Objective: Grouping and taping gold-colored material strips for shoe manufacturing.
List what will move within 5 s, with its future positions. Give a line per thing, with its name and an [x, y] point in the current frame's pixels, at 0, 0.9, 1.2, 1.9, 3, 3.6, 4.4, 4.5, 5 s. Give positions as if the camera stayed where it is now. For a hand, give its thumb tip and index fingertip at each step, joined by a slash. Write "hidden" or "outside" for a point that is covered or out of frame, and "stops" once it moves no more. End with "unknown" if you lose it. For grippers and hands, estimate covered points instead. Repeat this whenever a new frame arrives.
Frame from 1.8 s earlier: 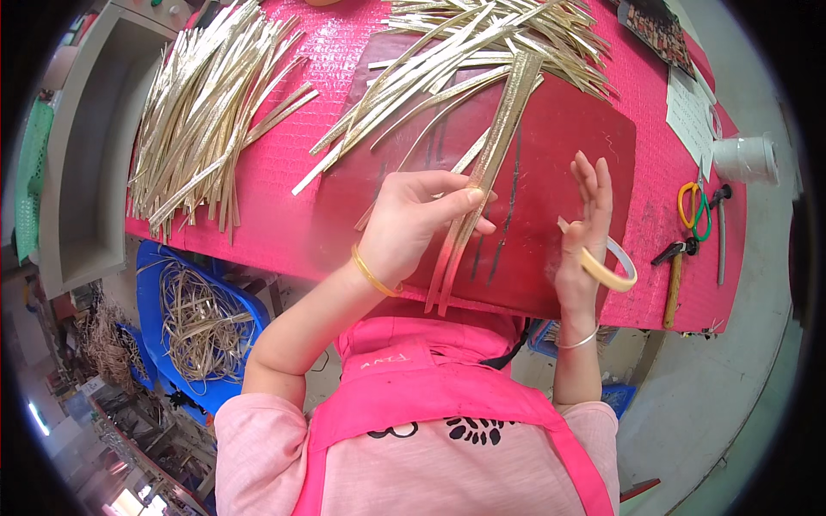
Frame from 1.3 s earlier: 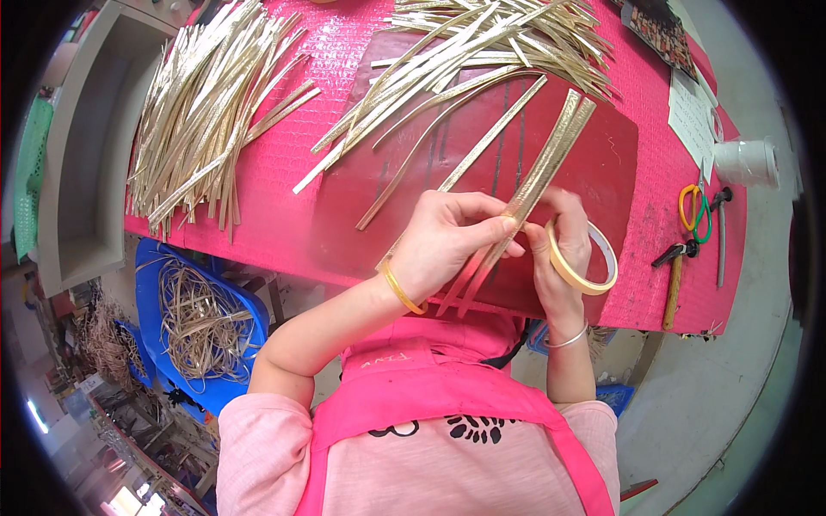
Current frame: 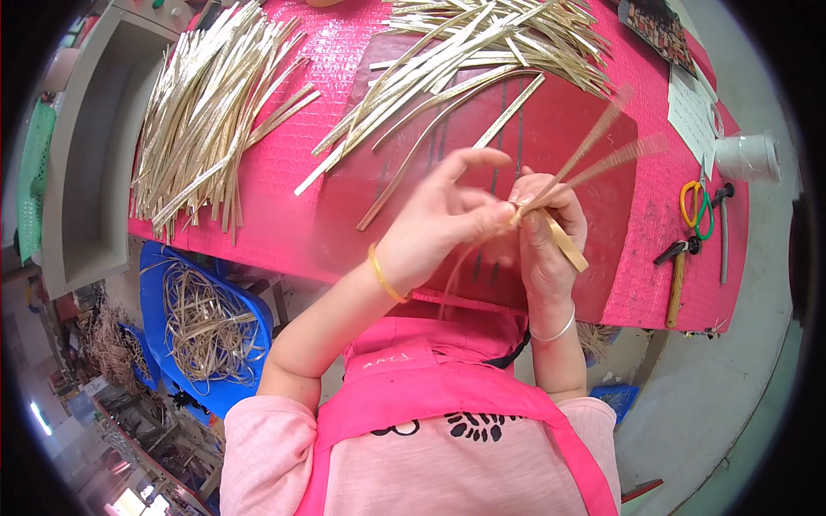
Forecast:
roll of yellow tape: [564, 243] [568, 239] [608, 201] [615, 159] [625, 182] [634, 221] [585, 266] [572, 255] [562, 260]
pair of gold strips: [518, 214] [493, 194] [301, 149] [265, 131] [265, 131] hidden hidden hidden hidden
pair of gold strips: hidden hidden hidden [506, 187] [519, 212] [499, 215] [493, 204] [499, 210] [492, 199]
left hand: [509, 212]/[505, 168] [487, 200]/[497, 198] [299, 151]/[306, 150] [517, 96]/[526, 111] [543, 175]/[555, 169] [500, 216]/[505, 220] [492, 200]/[501, 200] [497, 208]/[508, 204] [487, 198]/[500, 198]
right hand: [519, 214]/[520, 202] [499, 194]/[504, 208] [551, 191]/[558, 203] [573, 117]/[588, 112] [573, 131]/[603, 125] [638, 166]/[604, 147] [537, 215]/[539, 226] [517, 207]/[522, 219] [509, 216]/[526, 211]

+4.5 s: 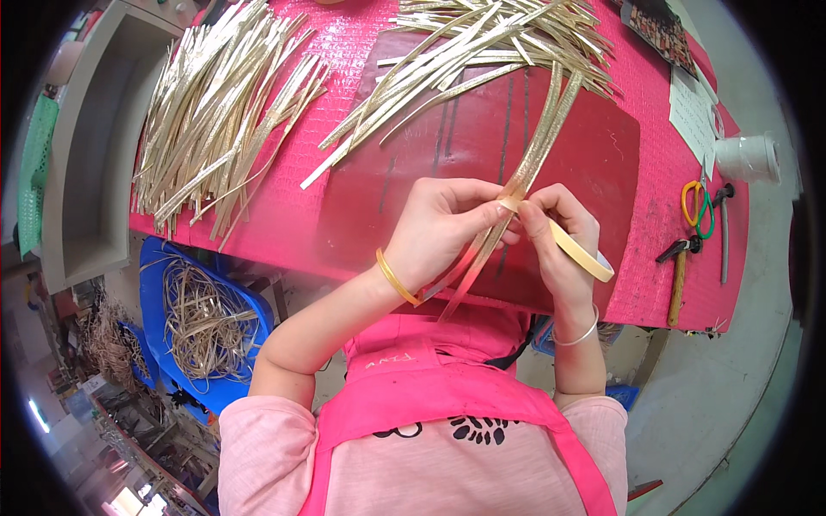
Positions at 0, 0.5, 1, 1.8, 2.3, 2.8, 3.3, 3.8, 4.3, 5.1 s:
roll of yellow tape: [580, 250] [569, 256] [571, 252] [564, 222] [574, 218] [612, 134] [623, 167] [640, 179] [647, 182] [599, 230]
pair of gold strips: [508, 204] [502, 193] [504, 187] [470, 229] [265, 123] hidden hidden hidden hidden hidden
pair of gold strips: hidden hidden hidden hidden [403, 87] [459, 121] [486, 184] [510, 198] [524, 202] [513, 197]
left hand: [506, 202]/[516, 199] [496, 192]/[509, 193] [490, 184]/[494, 165] [467, 227]/[472, 233] [491, 43]/[476, 35] [533, 78]/[527, 82] [517, 124]/[524, 126] [542, 144]/[553, 135] [556, 160]/[563, 147] [515, 190]/[519, 193]
right hand: [526, 202]/[529, 214] [517, 211]/[533, 207] [515, 205]/[529, 191] [480, 244]/[481, 242] [511, 222]/[518, 235] [578, 81]/[586, 80] [573, 120]/[595, 113] [590, 124]/[614, 114] [597, 125]/[622, 117] [600, 199]/[578, 137]

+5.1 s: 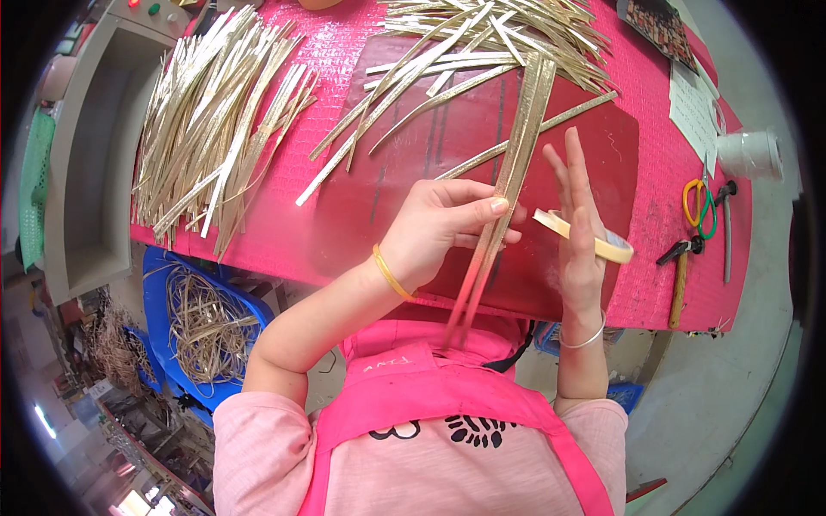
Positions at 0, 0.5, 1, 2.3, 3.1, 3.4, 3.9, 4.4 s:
roll of yellow tape: [590, 239] [591, 265] [573, 249] [567, 248] [647, 121] [648, 166] [620, 169] [629, 182]
pair of gold strips: hidden hidden hidden hidden [517, 152] [504, 221] [500, 209] [501, 211]
left hand: [503, 200]/[509, 201] [504, 220]/[509, 221] [499, 212]/[509, 205] [495, 211]/[497, 191] [450, 70]/[450, 49] [492, 102]/[476, 97] [520, 197]/[531, 176] [524, 198]/[536, 202]
right hand: [590, 208]/[569, 142] [535, 224]/[545, 215] [509, 203]/[515, 216] [509, 199]/[510, 198] [602, 88]/[617, 95] [597, 132]/[615, 128] [585, 126]/[596, 123] [583, 135]/[605, 125]

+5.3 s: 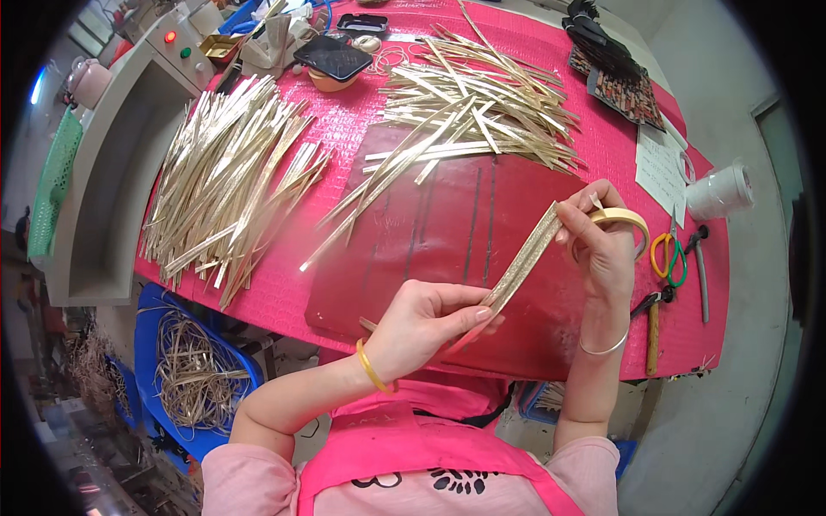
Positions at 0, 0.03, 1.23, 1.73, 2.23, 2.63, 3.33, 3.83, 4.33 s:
roll of yellow tape: [610, 237] [611, 236] [548, 280] [548, 284] [538, 283] [522, 278] [524, 278] [515, 277] [520, 285]
pair of gold strips: [492, 307] [492, 306] [486, 253] [474, 239] [471, 243] [477, 255] [482, 238] [435, 276] hidden
left hand: [486, 308]/[497, 297] [489, 311]/[501, 300] [486, 253]/[495, 254] [475, 240]/[485, 238] [467, 249]/[480, 243] [459, 246]/[479, 191] [470, 242]/[480, 237] [431, 280]/[436, 286] [368, 123]/[356, 85]
right hand: [562, 209]/[585, 206] [561, 207]/[584, 204] [516, 250]/[534, 189] [496, 243]/[497, 253] [478, 241]/[486, 259] [479, 251]/[478, 234] [482, 243]/[502, 227] [449, 272]/[448, 270] [462, 289]/[468, 297]

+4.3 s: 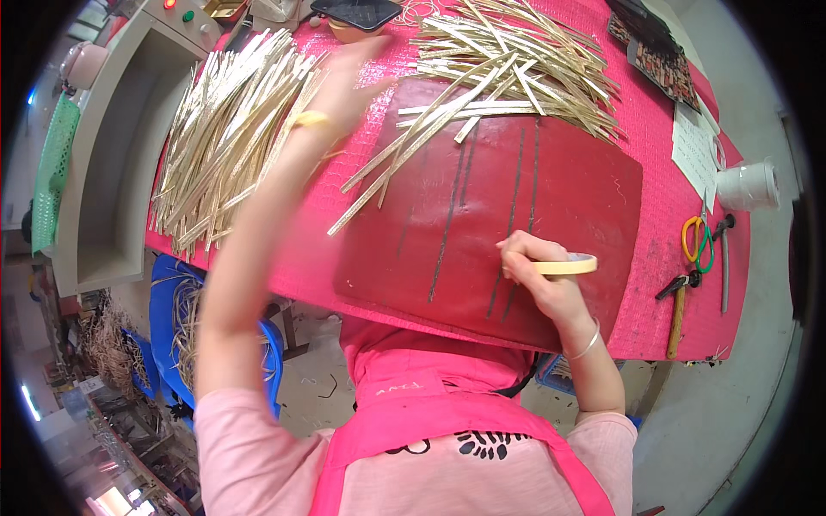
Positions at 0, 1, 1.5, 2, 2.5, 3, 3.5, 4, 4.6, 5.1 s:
roll of yellow tape: [564, 264] [621, 210] [603, 214] [612, 226] [612, 222] [618, 233] [572, 287] [585, 305] [570, 278] [555, 296]
pair of gold strips: hidden [501, 245] [501, 253] [512, 258] [512, 256] [494, 263] [514, 260] [497, 248] [499, 245] [503, 252]
left hand: [398, 80]/[382, 39] [529, 202]/[543, 214] [525, 214]/[538, 229] [529, 221]/[545, 235] [527, 239]/[536, 238] [495, 266]/[500, 266] [511, 255]/[520, 256] [498, 247]/[507, 244] [493, 253]/[504, 247] [483, 230]/[493, 256]
right hand: [504, 265]/[509, 273] [588, 153]/[601, 149] [557, 179]/[573, 164] [567, 180]/[588, 170] [567, 180]/[589, 171] [573, 180]/[579, 175] [567, 253]/[563, 192] [543, 253]/[541, 242] [503, 241]/[531, 194] [516, 251]/[512, 233]

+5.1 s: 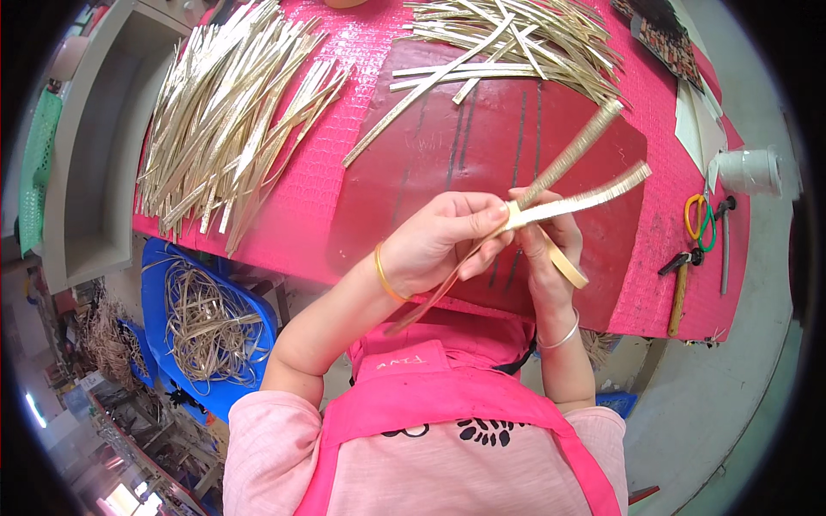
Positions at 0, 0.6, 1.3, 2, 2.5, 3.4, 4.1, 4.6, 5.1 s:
roll of yellow tape: [565, 264] [570, 252] [570, 251] [550, 236] [598, 206] [626, 241] [632, 246] [637, 243] [632, 227]
pair of gold strips: hidden hidden hidden hidden [516, 124] [536, 248] [546, 241] [547, 244] [534, 245]
left hand: [490, 192]/[501, 219] [499, 199]/[515, 205] [499, 205]/[506, 198] [480, 60]/[470, 38] [531, 126]/[525, 129] [557, 224]/[559, 223] [560, 230]/[563, 223] [559, 232]/[564, 229] [534, 242]/[539, 240]
right hand: [524, 215]/[520, 197] [528, 219]/[540, 199] [509, 204]/[510, 214] [486, 238]/[493, 253] [578, 160]/[580, 160] [586, 191]/[606, 196] [587, 189]/[619, 188] [592, 187]/[621, 184] [591, 173]/[618, 170]

